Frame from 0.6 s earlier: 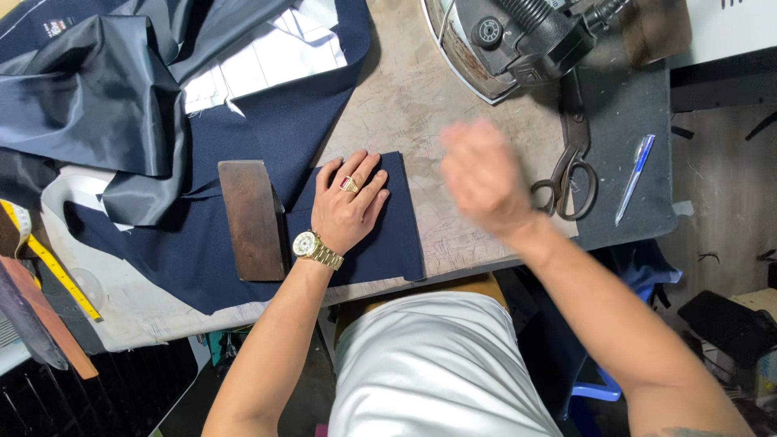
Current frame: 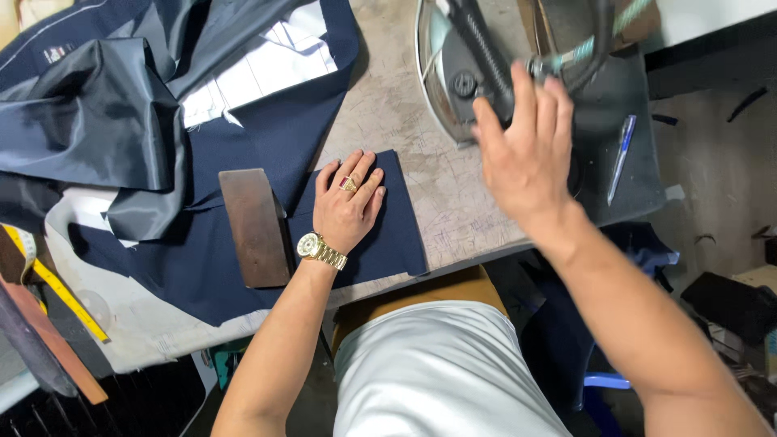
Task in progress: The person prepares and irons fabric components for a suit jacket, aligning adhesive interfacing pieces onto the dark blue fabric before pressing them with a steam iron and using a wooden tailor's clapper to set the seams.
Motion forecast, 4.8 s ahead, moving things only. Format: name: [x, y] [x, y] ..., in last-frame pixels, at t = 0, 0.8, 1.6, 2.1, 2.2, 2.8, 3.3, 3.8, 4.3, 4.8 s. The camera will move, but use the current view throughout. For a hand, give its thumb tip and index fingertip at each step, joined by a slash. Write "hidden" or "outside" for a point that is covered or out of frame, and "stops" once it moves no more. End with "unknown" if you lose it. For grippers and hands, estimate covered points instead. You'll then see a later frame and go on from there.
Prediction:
steam iron: [476, 73] [385, 235] [424, 237] [391, 226] [385, 208] [377, 222] [419, 154] [462, 22] outside outside
wooden tailor's clapper: [255, 228] [255, 228] [255, 228] [255, 228] [255, 228] [256, 223] [367, 210] [389, 186] [385, 190] [282, 293]
navy jacket fabric with gray lining: [216, 158] [216, 158] [216, 158] [216, 158] [216, 158] [216, 158] [216, 158] [216, 158] [216, 158] [212, 187]
left hand: [381, 184]/[382, 175] [383, 187]/[379, 161] [381, 189]/[379, 176] [371, 187]/[375, 167] [365, 191]/[370, 169] [291, 239]/[253, 216] [397, 227]/[364, 207] [416, 208]/[389, 188] [416, 208]/[387, 189] [324, 283]/[286, 285]
right hand: [468, 122]/[482, 102] [405, 189]/[438, 190] [444, 177]/[466, 188] [390, 177]/[428, 187] [387, 157]/[423, 169] [378, 190]/[415, 194] [393, 123]/[429, 123] outside [399, 65]/[391, 19] [308, 122]/[273, 113]

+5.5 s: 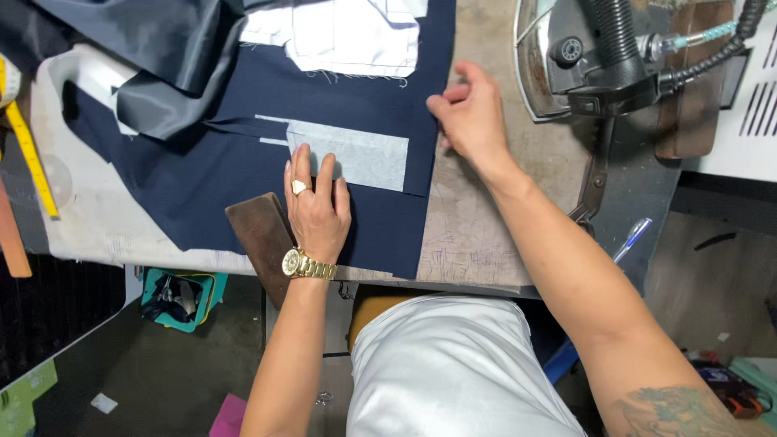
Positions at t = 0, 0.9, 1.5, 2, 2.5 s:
steam iron: [585, 58] [585, 58] [585, 58] outside outside
left hand: [336, 177]/[331, 156] [376, 160]/[364, 119] [395, 162]/[387, 126] [365, 192]/[370, 169] [259, 409]/[269, 400]
right hand: [432, 98]/[456, 64] [442, 113]/[449, 94] [575, 62]/[594, 42] outside outside

